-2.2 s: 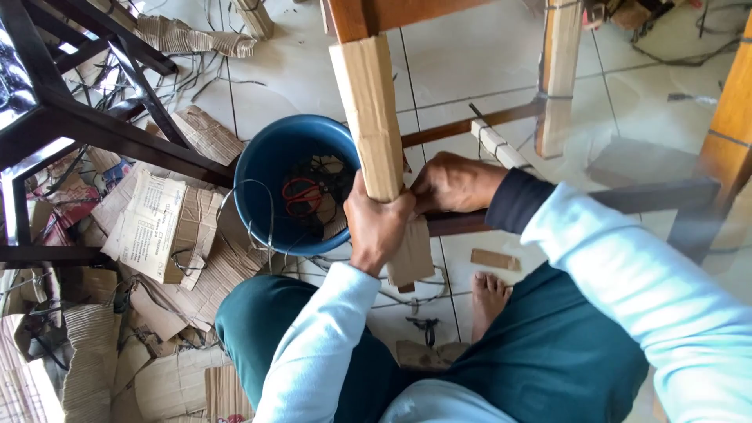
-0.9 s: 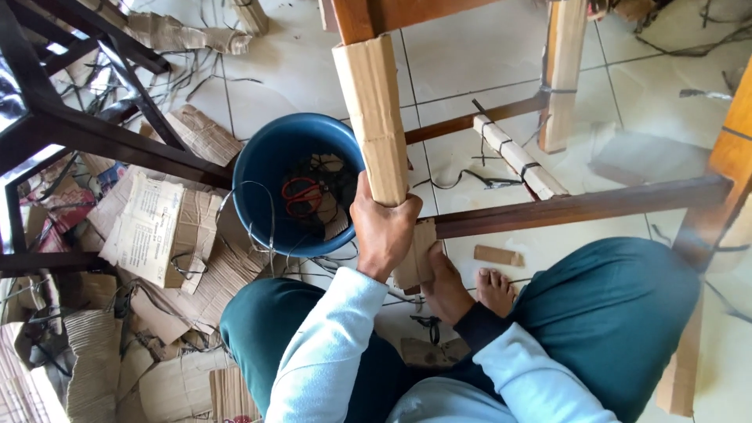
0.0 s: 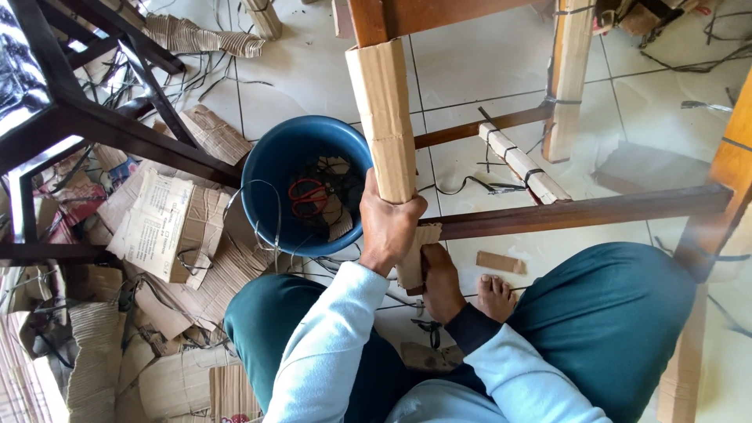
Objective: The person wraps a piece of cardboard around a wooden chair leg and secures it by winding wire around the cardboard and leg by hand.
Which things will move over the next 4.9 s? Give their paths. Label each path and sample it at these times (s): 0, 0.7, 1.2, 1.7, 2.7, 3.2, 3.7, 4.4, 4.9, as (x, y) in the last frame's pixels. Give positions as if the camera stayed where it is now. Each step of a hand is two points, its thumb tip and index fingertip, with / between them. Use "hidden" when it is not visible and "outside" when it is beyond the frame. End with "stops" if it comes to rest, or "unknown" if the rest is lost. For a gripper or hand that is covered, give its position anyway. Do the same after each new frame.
long folded brown cardboard piece: (392, 162) (391, 165) (388, 171) (389, 176) (396, 175) (400, 181) (404, 192) (403, 195) (398, 196)
left hand: (420, 202)/(400, 180) (417, 203)/(400, 182) (423, 191)/(399, 177) (422, 194)/(399, 182) (436, 267)/(416, 249) (440, 273)/(419, 246) (446, 285)/(432, 252) (442, 258)/(422, 238) (386, 255)/(402, 223)
right hand: (428, 239)/(414, 249) (419, 258)/(426, 258) (354, 129)/(380, 100) (345, 95)/(386, 81) (350, 108)/(375, 77) (353, 116)/(375, 86) (358, 131)/(376, 99) (387, 105)/(379, 102) (391, 109)/(381, 111)

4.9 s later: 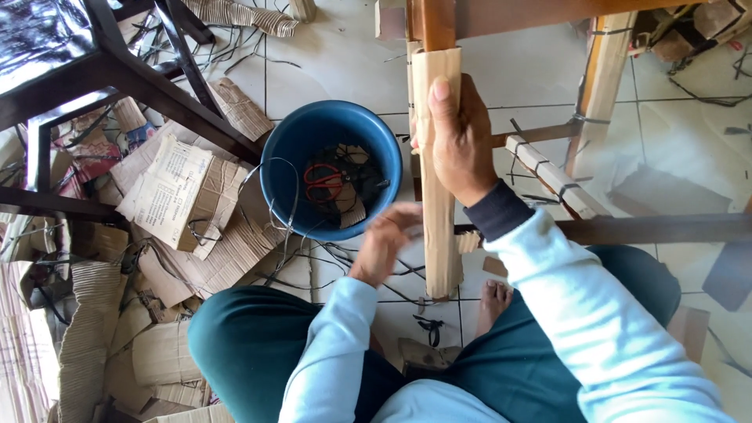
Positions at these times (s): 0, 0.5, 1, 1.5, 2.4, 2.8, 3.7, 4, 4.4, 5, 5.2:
long folded brown cardboard piece: (437, 179) (437, 155) (436, 168) (438, 175) stops
black tie strip: hidden hidden (355, 156) (359, 84) (400, 91) (409, 103) (447, 112) (445, 108) (450, 94) (442, 111) (439, 111)
left hand: (403, 244)/(422, 214) (362, 193)/(365, 192) (347, 148)/(346, 137) (354, 98)/(358, 98) (405, 76)/(417, 107) (413, 92)/(419, 104) (409, 124)/(427, 109) (424, 111)/(432, 106) (442, 101)/(444, 100) (434, 116)/(453, 102) (438, 119)/(453, 105)
right hand: (442, 92)/(425, 95) (454, 79)/(431, 90) (451, 87)/(433, 82) (442, 83)/(423, 89) (427, 81)/(419, 73) (424, 91)/(427, 113) (453, 103)/(453, 125) (458, 100)/(461, 123) (458, 105)/(456, 117) (439, 114)/(441, 120) (437, 114)/(437, 121)

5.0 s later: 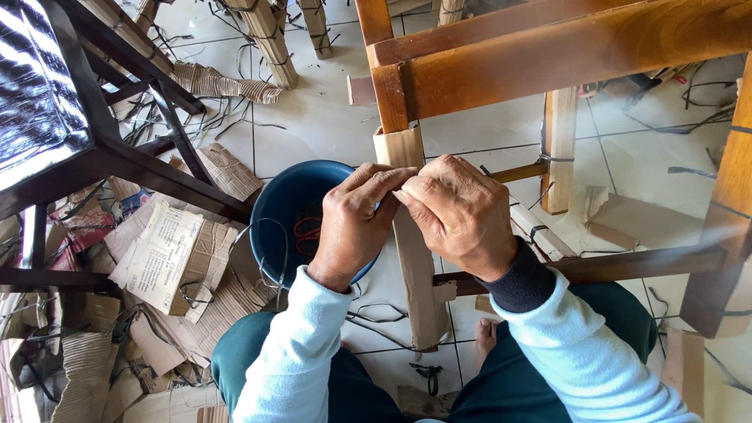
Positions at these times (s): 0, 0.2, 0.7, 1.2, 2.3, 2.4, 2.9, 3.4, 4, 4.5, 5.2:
black tie strip: (405, 182) (403, 182) (418, 169) (415, 177) (404, 156) (408, 156) (411, 163) (403, 167) (395, 170) (398, 169) (401, 173)
left hand: (401, 184)/(415, 172) (404, 186)/(416, 175) (405, 172)/(415, 170) (409, 175)/(416, 169) (402, 179)/(410, 179) (402, 181)/(410, 178) (395, 175)/(405, 168) (374, 172)/(377, 179) (364, 176)/(374, 188) (366, 166)/(371, 176) (371, 157)/(385, 175)
right hand: (401, 188)/(404, 192) (399, 188)/(401, 192) (418, 169)/(412, 155) (421, 173)/(428, 186) (426, 158)/(408, 136) (423, 158)/(409, 126) (429, 156)/(430, 169) (435, 158)/(432, 175) (433, 143)/(432, 164) (440, 140)/(441, 157) (429, 153)/(426, 180)

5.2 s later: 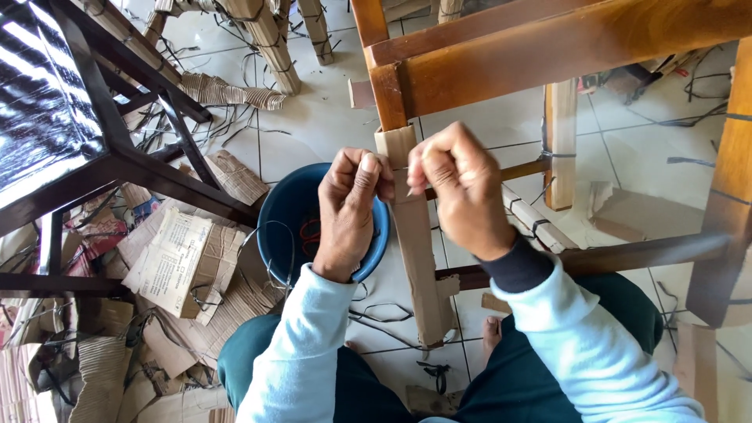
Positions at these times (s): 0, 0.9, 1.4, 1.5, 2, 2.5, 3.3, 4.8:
black tie strip: (401, 168) (402, 166) (395, 159) (391, 158) (393, 158) (387, 156) (390, 158) (391, 164)
left hand: (371, 154)/(386, 171) (401, 168)/(400, 172) (393, 160)/(387, 156) (394, 163)/(374, 148) (390, 178)/(364, 139) (392, 181)/(362, 137) (389, 179)/(362, 140) (391, 176)/(394, 175)
right hand: (427, 148)/(425, 174) (405, 153)/(397, 142) (407, 162)/(408, 173) (406, 163)/(400, 161) (404, 160)/(403, 159) (403, 163)/(391, 160) (402, 163)/(399, 164) (401, 159)/(404, 162)

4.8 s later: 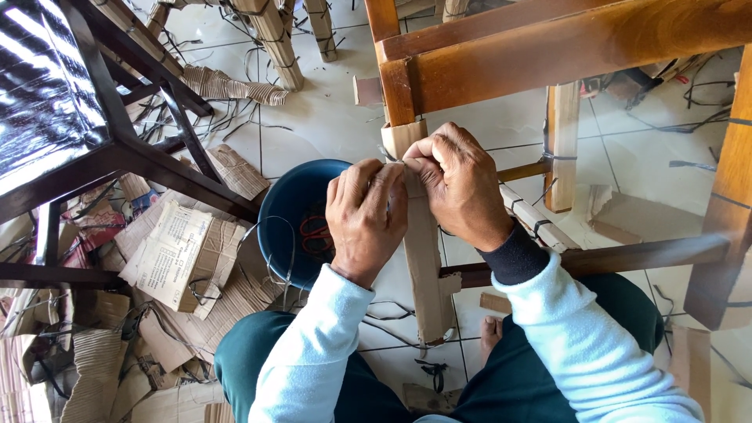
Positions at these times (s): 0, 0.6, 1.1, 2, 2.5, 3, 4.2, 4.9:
left hand: (396, 172)/(400, 171) (397, 170)/(397, 169) (381, 179)/(385, 173) (453, 250)/(426, 229) (450, 253)/(434, 233) (459, 249)/(437, 225) (458, 271)/(444, 242) (460, 275)/(447, 247)
right hand: (407, 154)/(410, 158) (404, 157)/(408, 160) (432, 147)/(435, 159) (431, 195)/(433, 164) (423, 212)/(433, 232) (397, 235)/(409, 218) (393, 236)/(400, 217) (432, 178)/(399, 206)

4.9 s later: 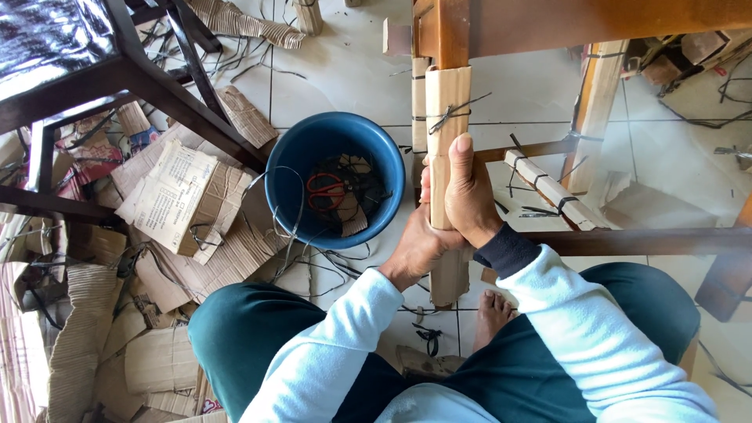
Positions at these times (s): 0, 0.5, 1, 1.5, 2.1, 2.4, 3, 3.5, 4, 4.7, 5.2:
thin looped grey wire: (289, 186) (289, 186) (288, 185) (321, 180) (157, 214) (265, 190) (312, 183) stops
black tie strip: hidden hidden hidden hidden hidden hidden hidden (342, 166) (316, 120) (394, 158) (405, 182)
left hand: (479, 245)/(467, 216) (474, 244)/(466, 211) (329, 232)/(318, 232) (317, 157)/(325, 165) (135, 171)/(101, 149) (328, 186)/(326, 174) (387, 200)/(390, 197) (325, 134)/(328, 131) (265, 93)/(270, 100) (391, 152)/(392, 157) (392, 170)/(393, 175)
right hand: (471, 138)/(426, 167) (473, 137)/(429, 165) (469, 135)/(429, 163) (464, 136)/(429, 162) (468, 142)/(424, 174) (471, 139)/(430, 162) (474, 147)/(429, 166) (467, 144)/(429, 168) (464, 139)/(431, 168) (445, 149)/(425, 151) (453, 175)/(453, 195)

